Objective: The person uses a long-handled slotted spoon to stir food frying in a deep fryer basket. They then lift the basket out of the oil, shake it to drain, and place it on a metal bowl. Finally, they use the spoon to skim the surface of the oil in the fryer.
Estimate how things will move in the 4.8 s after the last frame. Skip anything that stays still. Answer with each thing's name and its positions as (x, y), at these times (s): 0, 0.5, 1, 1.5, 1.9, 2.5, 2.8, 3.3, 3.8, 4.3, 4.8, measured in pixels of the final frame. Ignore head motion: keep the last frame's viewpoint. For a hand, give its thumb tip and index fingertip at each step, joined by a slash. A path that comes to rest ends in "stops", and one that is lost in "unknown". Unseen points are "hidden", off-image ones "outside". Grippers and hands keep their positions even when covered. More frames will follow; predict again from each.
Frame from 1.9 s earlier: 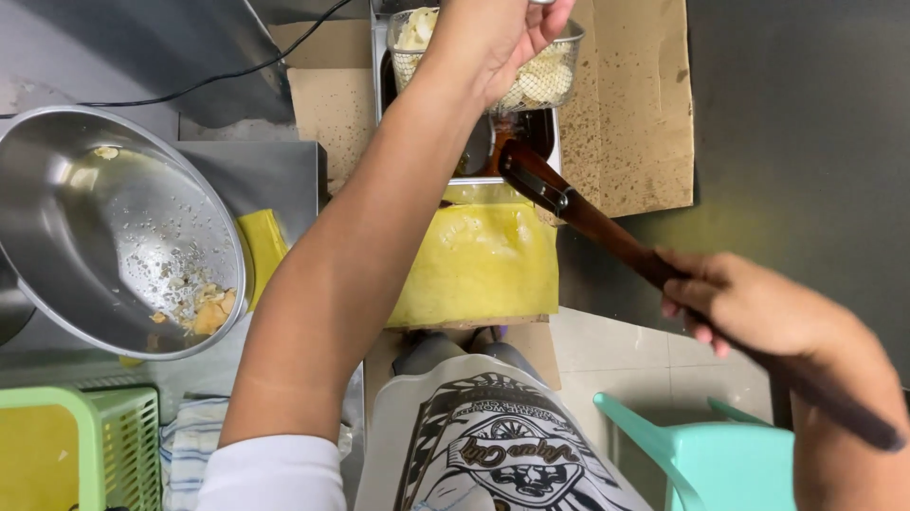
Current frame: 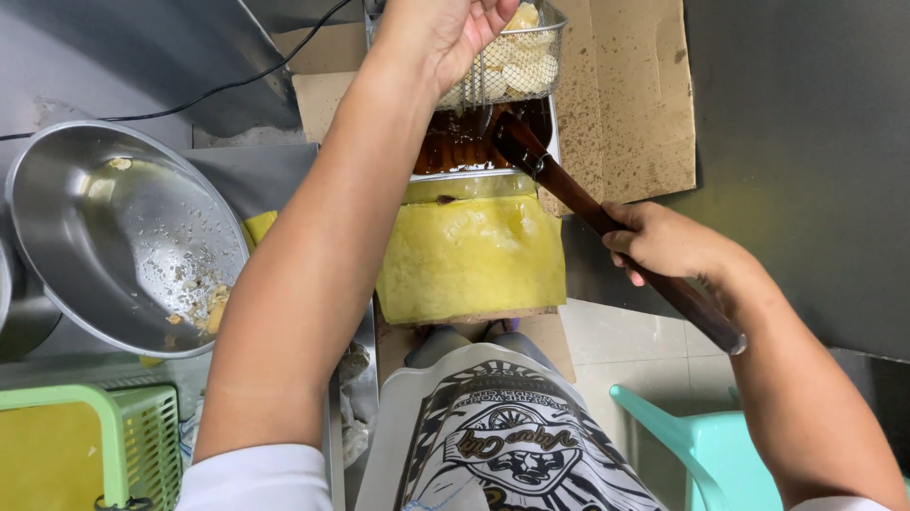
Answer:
wire fryer basket of chips: hidden (505, 60) (504, 61) (503, 63) (493, 66) (464, 54) (462, 66) (458, 73) (454, 82) (459, 81) (470, 62)
long wooden-handled mesh skimmer: (576, 199) (589, 198) (624, 182) (599, 187) (593, 222) (656, 279) (662, 278) (697, 247) (649, 241) (659, 243) (649, 251)
right hand: (609, 240)/(591, 230) (635, 227)/(605, 212) (674, 242)/(646, 223) (652, 210)/(622, 208) (687, 279)/(647, 247) (729, 393)/(701, 335) (722, 395)/(701, 336) (765, 401)/(752, 334) (715, 412)/(715, 347) (697, 397)/(694, 338) (681, 386)/(672, 336)

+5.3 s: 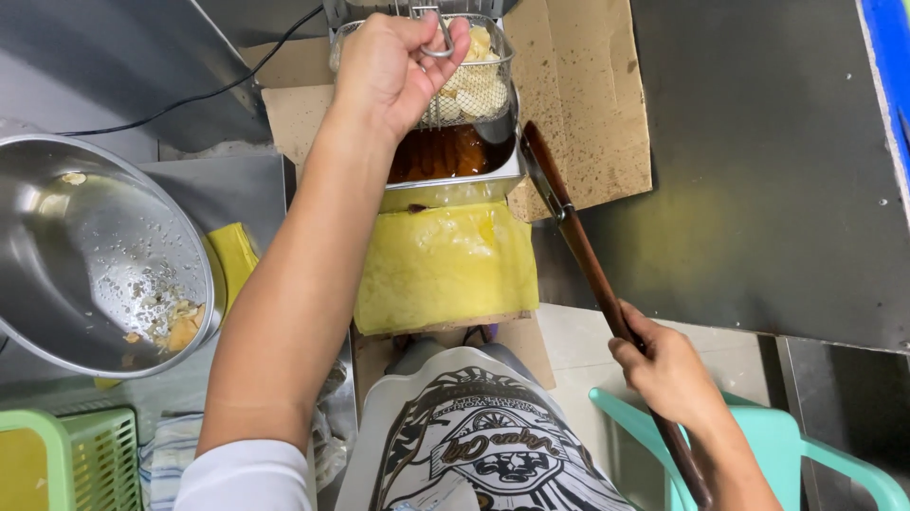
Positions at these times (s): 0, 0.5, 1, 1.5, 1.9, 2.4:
wire fryer basket of chips: (452, 78) (423, 56) (401, 78) (400, 63) outside (385, 21)
long wooden-handled mesh skimmer: (583, 253) (535, 229) (522, 240) (523, 235) stops
left hand: (440, 25)/(429, 31) (436, 66)/(425, 48) (426, 137)/(445, 148) (435, 127)/(448, 141) (440, 161)/(452, 185) (419, 146)/(430, 166)
right hand: (620, 344)/(601, 308) (580, 307)/(560, 271) (555, 331)/(551, 330) (560, 328)/(547, 316) (567, 315)/(558, 309) (565, 313)/(551, 302)

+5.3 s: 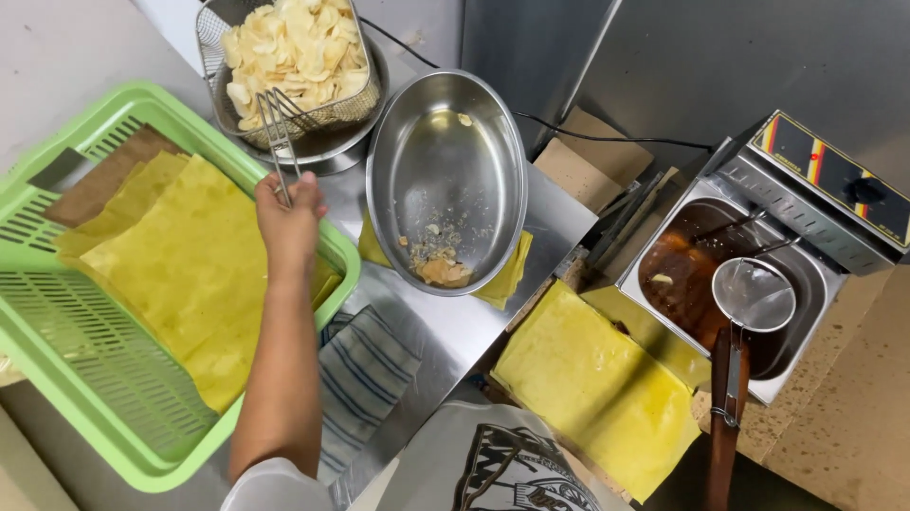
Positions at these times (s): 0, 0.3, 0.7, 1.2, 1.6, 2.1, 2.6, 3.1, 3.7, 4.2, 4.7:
wire fryer basket of chips: (291, 64) (292, 80) (324, 96) stops
long wooden-handled mesh skimmer: hidden hidden (722, 431) (821, 507) (856, 475) (830, 477) (800, 500) (765, 486) (713, 443) (516, 290) (508, 279)
left hand: (308, 176)/(283, 178) (318, 210)/(295, 204) (327, 219)/(286, 199) (486, 290)/(495, 282) (529, 396)/(535, 378) (486, 435)/(482, 419) (442, 494)/(448, 478) (442, 453)/(441, 439) (395, 377)/(397, 385) (389, 380)/(393, 388) (387, 377)/(393, 383)

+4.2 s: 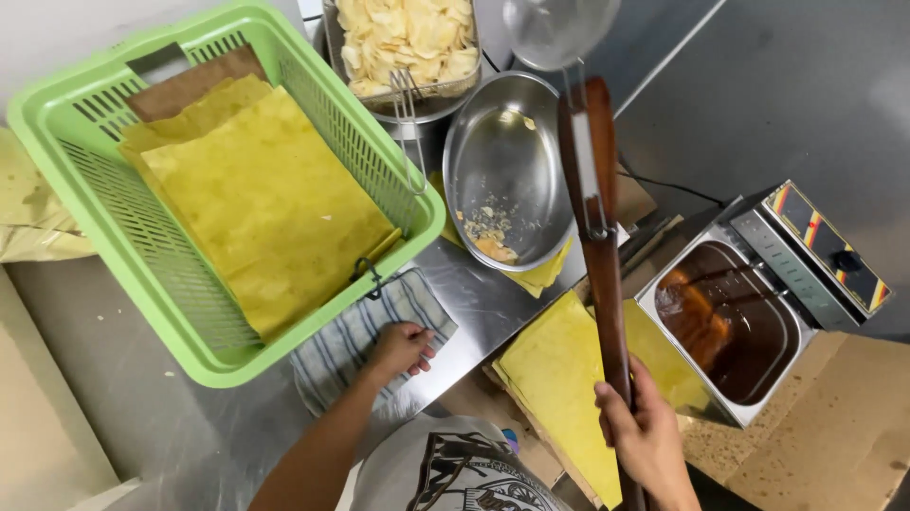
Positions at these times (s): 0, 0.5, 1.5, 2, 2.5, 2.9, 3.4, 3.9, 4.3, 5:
long wooden-handled mesh skimmer: (601, 255) (602, 242) (813, 464) (788, 435) (840, 458) (817, 434) (815, 430) (824, 447) (903, 462) (826, 449)
right hand: (602, 386)/(610, 351) (620, 370)/(608, 341) outside (801, 470)/(791, 449) (848, 472)/(846, 478) (818, 434)/(818, 439) (817, 434)/(814, 433) (839, 458)/(832, 451) outside (834, 458)/(829, 459)

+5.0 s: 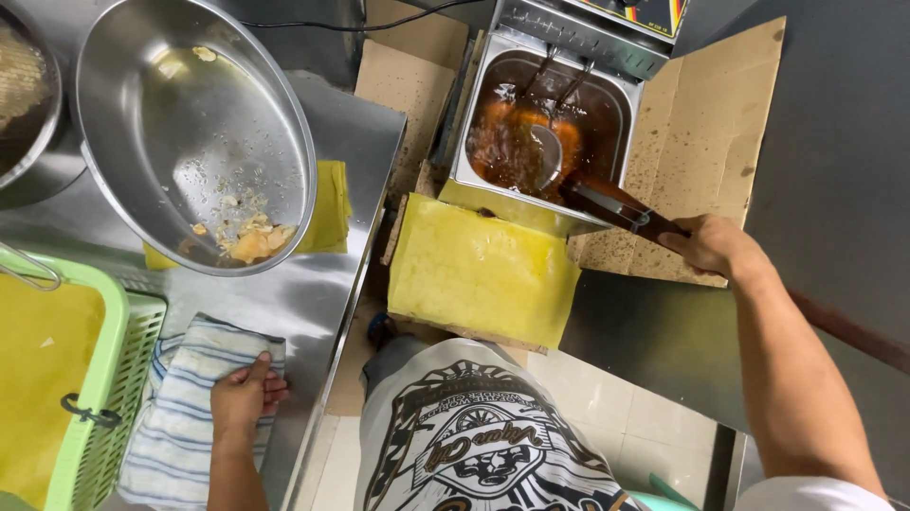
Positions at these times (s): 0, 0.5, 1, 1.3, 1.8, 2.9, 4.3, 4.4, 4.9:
long wooden-handled mesh skimmer: (657, 227) (628, 243) (713, 201) (699, 217) (632, 230) (669, 220) (710, 207) (700, 213) (625, 231)
left hand: (269, 355)/(276, 377) (269, 355)/(275, 377) (269, 353)/(275, 376) (268, 355)/(276, 376) (268, 355)/(275, 375) (270, 354)/(278, 377) (270, 355)/(275, 377) (269, 354)/(275, 376) (426, 312)/(420, 317)
right hand: (662, 235)/(665, 231) (639, 253)/(640, 242) (715, 211)/(726, 195) (704, 224)/(708, 219) (639, 240)/(639, 231) (682, 228)/(681, 226) (718, 222)/(724, 218) (704, 223)/(716, 222) (629, 238)/(634, 231)

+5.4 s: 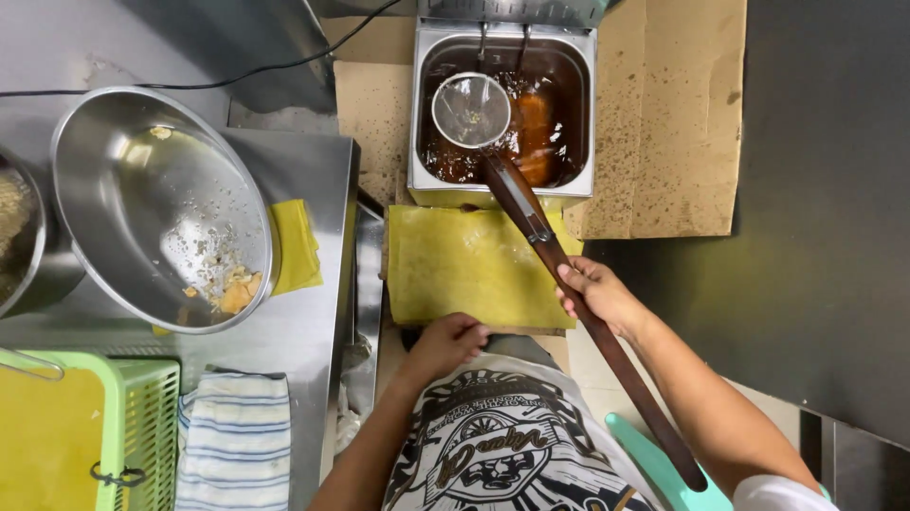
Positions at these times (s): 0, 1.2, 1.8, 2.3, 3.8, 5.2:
long wooden-handled mesh skimmer: (549, 253) (407, 268) (414, 241) (460, 233) (402, 331) (163, 421)
left hand: (486, 328)/(483, 328) (393, 359)/(390, 367) (408, 279)/(390, 280) (441, 272)/(435, 284) (404, 394)/(403, 405) outside/(176, 490)
right hand: (560, 269)/(552, 267) (535, 305)/(532, 307) (544, 325)/(539, 326) (566, 339)/(559, 339) (525, 317)/(521, 318) (501, 322)/(500, 323)

